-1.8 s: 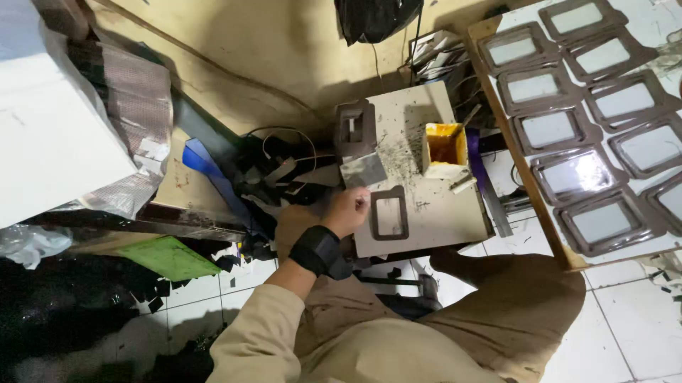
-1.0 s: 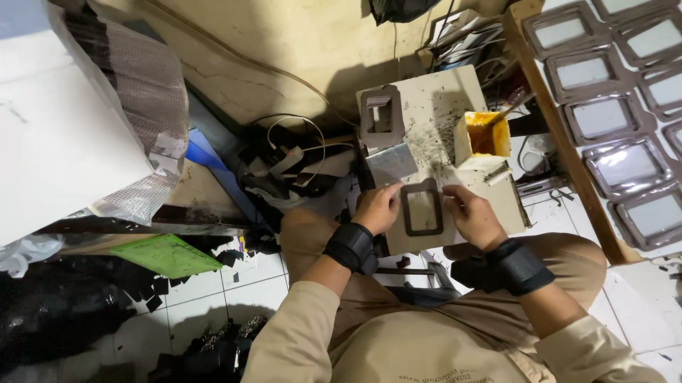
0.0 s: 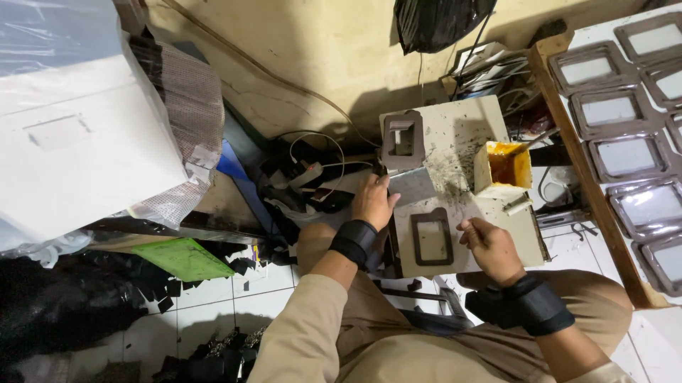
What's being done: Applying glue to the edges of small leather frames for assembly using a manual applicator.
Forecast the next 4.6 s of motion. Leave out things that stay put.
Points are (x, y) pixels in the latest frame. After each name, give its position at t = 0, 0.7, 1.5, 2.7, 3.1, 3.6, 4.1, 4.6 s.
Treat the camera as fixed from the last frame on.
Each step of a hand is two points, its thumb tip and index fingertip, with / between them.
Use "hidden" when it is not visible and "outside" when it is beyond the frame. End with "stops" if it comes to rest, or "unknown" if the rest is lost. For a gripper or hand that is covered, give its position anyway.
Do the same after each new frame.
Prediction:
clear plastic window sheet: hidden (411, 186) (414, 189) (432, 228) (411, 204) (416, 219) (416, 222) (417, 214)
small white glue applicator: (518, 206) (518, 206) (518, 206) (518, 206) (506, 207) (534, 209) (501, 164) (499, 170)
left hand: (398, 197)/(387, 178) (401, 197)/(387, 180) (397, 185)/(393, 183) (420, 220)/(417, 216) (413, 218)/(408, 201) (420, 215)/(420, 209) (427, 212)/(431, 205) (426, 213)/(435, 199)
right hand: (463, 223)/(460, 231) (451, 225)/(450, 220) (440, 220)/(442, 214) (452, 226)/(444, 226) (518, 216)/(505, 207) (525, 210)/(523, 199) (507, 165)/(507, 156) (505, 167)/(503, 159)

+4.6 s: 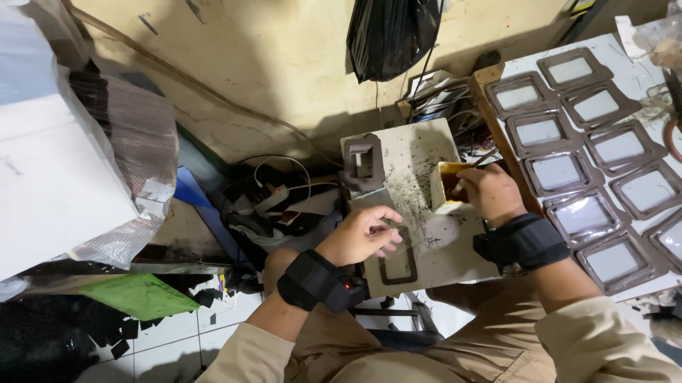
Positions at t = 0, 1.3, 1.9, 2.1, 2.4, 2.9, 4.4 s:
clear plastic window sheet: (386, 236) (408, 233) (403, 228) (403, 224) (405, 214) (381, 220) (406, 215)
small white glue applicator: (460, 186) (429, 217) (433, 224) (437, 227) (446, 229) (464, 184) (442, 190)
left hand: (394, 235)/(402, 221) (410, 242)/(421, 230) (406, 233)/(416, 222) (404, 229)/(414, 216) (399, 222)/(403, 213) (382, 207)/(383, 195) (406, 220)/(411, 197)
right hand: (465, 184)/(463, 177) (444, 213)/(436, 195) (446, 221)/(437, 206) (452, 223)/(442, 208) (462, 228)/(452, 212) (469, 184)/(468, 176) (454, 183)/(453, 172)

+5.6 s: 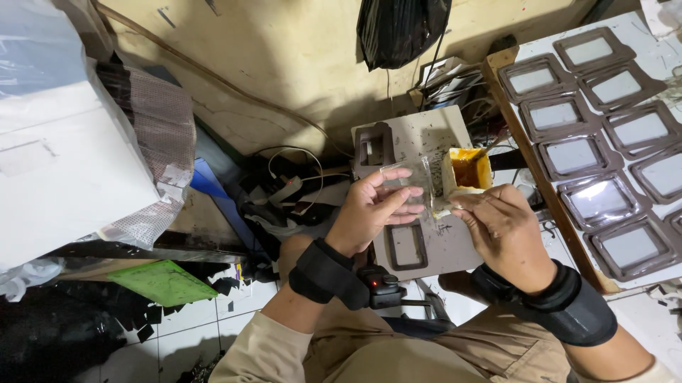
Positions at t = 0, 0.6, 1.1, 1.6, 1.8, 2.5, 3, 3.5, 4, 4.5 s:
clear plastic window sheet: (407, 186) (420, 197) (422, 199) (417, 197) (418, 196) (410, 192) (397, 197) (407, 195) (417, 202) (421, 209)
small white glue applicator: (444, 211) (470, 191) (454, 181) (452, 193) (452, 201) (485, 180) (471, 173) (484, 179) (462, 174) (452, 178)
left hand: (408, 193)/(411, 173) (419, 210)/(408, 192) (421, 210)/(423, 188) (420, 209)/(423, 186) (419, 206)/(421, 184) (401, 195)/(400, 184) (399, 201)/(395, 186) (406, 197)/(408, 186) (415, 206)/(420, 187) (420, 214)/(425, 189)
right hand: (453, 208)/(452, 205) (485, 196)/(486, 182) (469, 179)/(468, 174) (462, 192)/(461, 190) (469, 202)/(464, 199) (496, 181)/(497, 175) (474, 171)/(474, 166) (495, 171)/(492, 165) (481, 175)/(478, 162) (470, 177)/(466, 170)

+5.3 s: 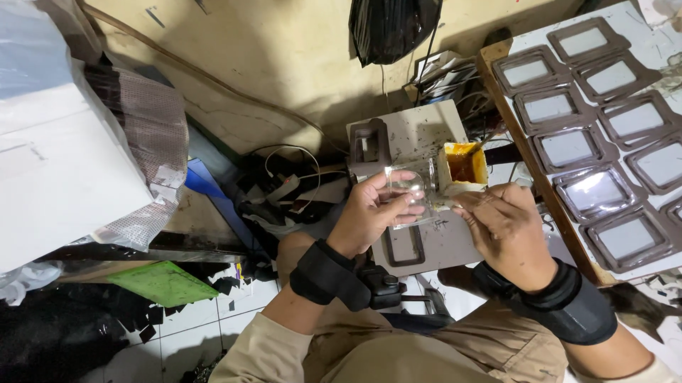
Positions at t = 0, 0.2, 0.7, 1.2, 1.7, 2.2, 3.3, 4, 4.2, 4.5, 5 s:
clear plastic window sheet: (411, 193) (410, 191) (416, 194) (417, 203) (410, 195) (388, 197) (394, 195) (415, 223) (414, 225) (421, 226) (407, 234)
small white glue applicator: (443, 205) (445, 217) (457, 200) (450, 187) (443, 221) (508, 195) (485, 205) (479, 203) (477, 202) stops
left hand: (413, 199)/(416, 175) (413, 197)/(414, 173) (414, 201)/(418, 180) (419, 207)/(421, 182) (414, 201)/(416, 177) (399, 197)/(400, 180) (397, 202)/(395, 179) (410, 225)/(410, 190) (411, 230)/(412, 194) (388, 205)/(390, 193) (392, 236)/(392, 229)
right hand: (459, 209)/(458, 205) (458, 215)/(456, 210) (473, 208)/(470, 195) (463, 188)/(463, 186) (456, 223)/(455, 219) (519, 207)/(516, 201) (474, 220)/(477, 212) (447, 219)/(443, 215) (447, 223)/(442, 223) (444, 228)/(442, 226) (429, 237)/(428, 231)

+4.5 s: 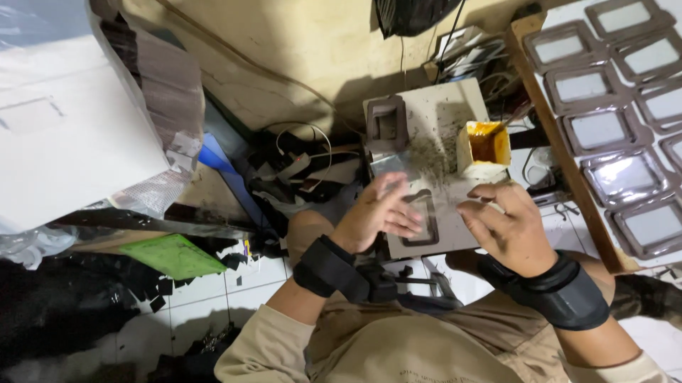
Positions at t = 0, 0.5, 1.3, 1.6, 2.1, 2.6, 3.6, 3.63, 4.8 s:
clear plastic window sheet: (439, 207) (423, 217) (416, 221) stops
left hand: (406, 185)/(406, 175) (406, 219)/(406, 212) (400, 223)/(398, 226) stops
right hand: (464, 211)/(462, 208) (446, 220)/(446, 214) (432, 220)/(438, 218) (431, 223)/(437, 221) stops

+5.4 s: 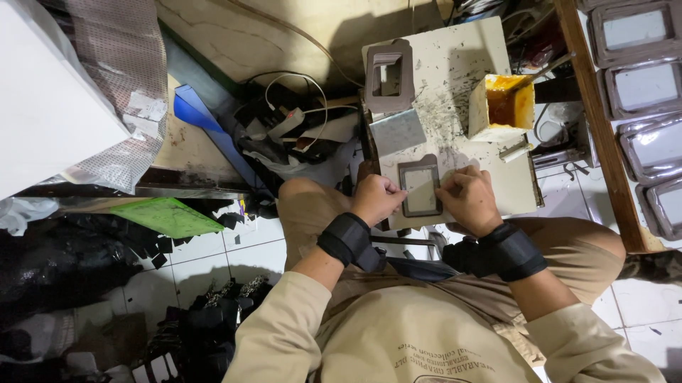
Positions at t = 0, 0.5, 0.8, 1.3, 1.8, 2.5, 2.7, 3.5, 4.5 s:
left hand: (403, 192)/(399, 194) (402, 192)/(399, 194) (402, 192)/(398, 194) (402, 192)/(398, 194) (404, 193)/(394, 191) (406, 179)/(409, 164) (406, 181)/(410, 164) (410, 181)/(413, 171) (412, 211)/(405, 171)
right hand: (435, 193)/(443, 192) (435, 192)/(443, 190) (436, 192)/(446, 190) (435, 193)/(448, 187) (448, 185)/(456, 175) (417, 173)/(446, 153) (417, 172)/(446, 153) (445, 169)/(465, 153) (445, 204)/(457, 178)

